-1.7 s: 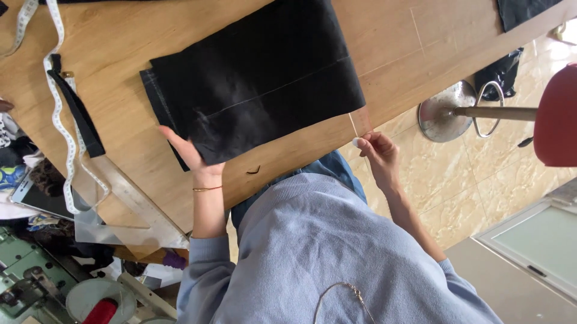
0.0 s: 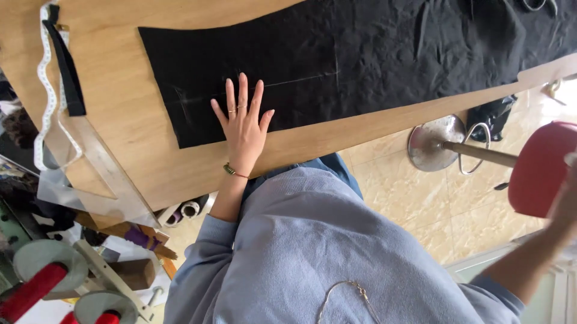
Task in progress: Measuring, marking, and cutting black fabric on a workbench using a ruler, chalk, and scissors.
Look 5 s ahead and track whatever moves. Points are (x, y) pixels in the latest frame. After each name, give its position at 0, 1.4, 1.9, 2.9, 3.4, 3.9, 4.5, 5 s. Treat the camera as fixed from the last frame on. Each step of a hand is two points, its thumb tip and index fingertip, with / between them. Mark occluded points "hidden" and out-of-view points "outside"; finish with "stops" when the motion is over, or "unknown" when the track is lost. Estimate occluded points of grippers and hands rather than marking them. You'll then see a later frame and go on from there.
long clear ruler with red edge: hidden (293, 93) (292, 94) (293, 97) (296, 96) (308, 121) (283, 128) (260, 122)
white tailor's chalk: (570, 159) (333, 76) (336, 74) (350, 79) (357, 81) (339, 123) (320, 123) (271, 111)
left hand: (269, 111)/(257, 82) (231, 128)/(201, 111) (230, 120)/(202, 112) (306, 120)/(300, 93) (264, 115)/(242, 101) (279, 144)/(261, 131) (177, 161)/(171, 160) (160, 144)/(153, 148)
right hand: (545, 161)/(556, 162) (334, 72)/(339, 75) (337, 71)/(342, 72) (333, 81)/(338, 80) (356, 84)/(362, 82) (339, 123)/(347, 118) (319, 123)/(324, 118) (273, 111)/(273, 107)

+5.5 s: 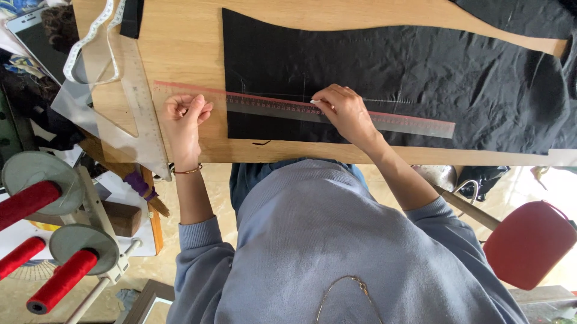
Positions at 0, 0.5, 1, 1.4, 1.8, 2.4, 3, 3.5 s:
long clear ruler with red edge: (304, 110) (309, 116) (314, 118) (313, 116) (313, 113) (313, 111) (285, 108) (284, 106)
white tailor's chalk: (315, 102) (412, 89) (401, 102) (379, 103) (343, 103) (298, 101) (304, 101) (283, 97)
left hand: (202, 96)/(192, 98) (206, 124)/(194, 134) (207, 125)/(196, 131) (207, 121)/(197, 127) (206, 112)/(196, 117) (206, 102)/(198, 108) (175, 93)/(165, 100) (174, 87)/(165, 93)
right hand: (314, 104)/(313, 99) (415, 90)/(421, 86) (407, 102)/(407, 103) (384, 102)/(385, 103) (347, 104)/(348, 104) (299, 102)/(302, 102) (306, 101)/(309, 101) (284, 99)/(288, 100)

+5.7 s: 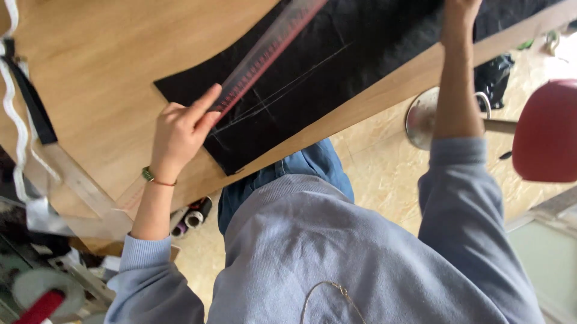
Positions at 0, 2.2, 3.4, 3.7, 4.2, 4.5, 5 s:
long clear ruler with red edge: (248, 74) (227, 104) (227, 108) (226, 110) stops
white tailor's chalk: hidden hidden (248, 110) (267, 94) (263, 94) (259, 96) (243, 114)
left hand: (214, 113)/(211, 89) (219, 111)/(232, 88) (221, 115)/(230, 93) (215, 119)/(224, 98) (212, 120)/(221, 100) stops

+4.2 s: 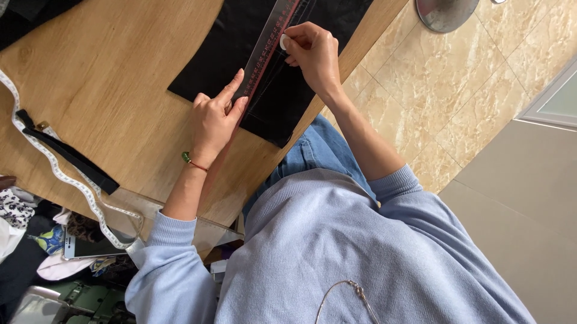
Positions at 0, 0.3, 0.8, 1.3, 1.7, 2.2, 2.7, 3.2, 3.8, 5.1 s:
black satin fabric panel with chalked dart: (273, 63) (273, 63) (273, 63) (273, 63) (273, 63) (273, 63) (273, 63) (273, 63) (273, 63) outside
long clear ruler with red edge: (250, 83) (249, 83) (250, 83) (251, 86) (252, 87) (274, 74) (323, 89) outside outside outside
white tailor's chalk: (283, 41) (280, 46) (272, 74) (266, 78) (244, 152) (303, 146) (336, 94) outside outside outside
left hand: (244, 98)/(243, 72) (245, 99)/(243, 72) (247, 102)/(242, 74) (246, 105)/(241, 78) (248, 104)/(242, 76) (249, 125)/(243, 99) (307, 111)/(295, 104) outside outside (204, 162)/(178, 183)
right hand: (283, 37)/(283, 38) (279, 45)/(279, 47) (271, 80)/(268, 71) (267, 78)/(265, 69) (249, 145)/(245, 140) (302, 151)/(301, 144) (336, 95)/(344, 88) outside outside outside

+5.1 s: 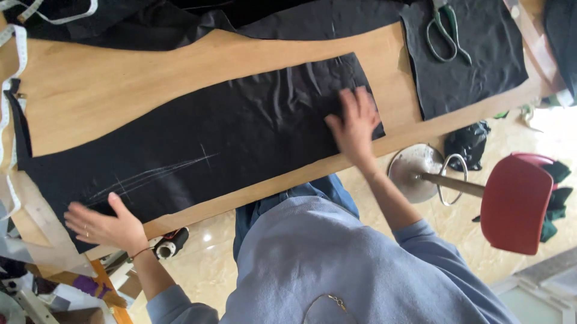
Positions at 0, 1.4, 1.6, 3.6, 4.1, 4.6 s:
black satin fabric panel with chalked dart: (221, 144) (351, 85) (433, 61) hidden hidden hidden
black fabric panel with chalked seam outline: (563, 40) (563, 40) (563, 40) (321, 93) (319, 61) (204, 85)
left hand: (120, 190)/(81, 194) (370, 141)/(365, 105) (384, 132)/(392, 108) (270, 138)/(268, 98) (197, 127)/(190, 120) (54, 196)/(68, 177)
right hand: (322, 124)/(333, 98) (356, 98)/(361, 76) (459, 66)/(443, 60) unknown

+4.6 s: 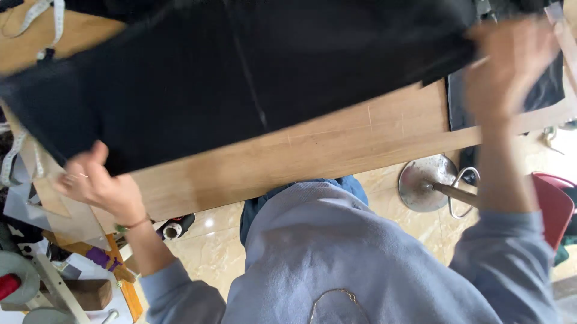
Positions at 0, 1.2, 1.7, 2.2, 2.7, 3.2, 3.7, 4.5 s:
black fabric panel with chalked seam outline: (243, 67) (256, 121) (256, 121) (252, 123) (257, 123) (250, 130) stops
green-handled tailor's scissors: (521, 44) (521, 44) (521, 44) (521, 44) (521, 44) (521, 44) (505, 67) (432, 183)
left hand: (85, 164)/(99, 147) (362, 131)/(367, 102) (357, 141)/(361, 113) (353, 95)/(357, 84) (387, 115)/(397, 107) (386, 124)/(394, 118) (383, 121)/(391, 112) (383, 117)/(394, 107)

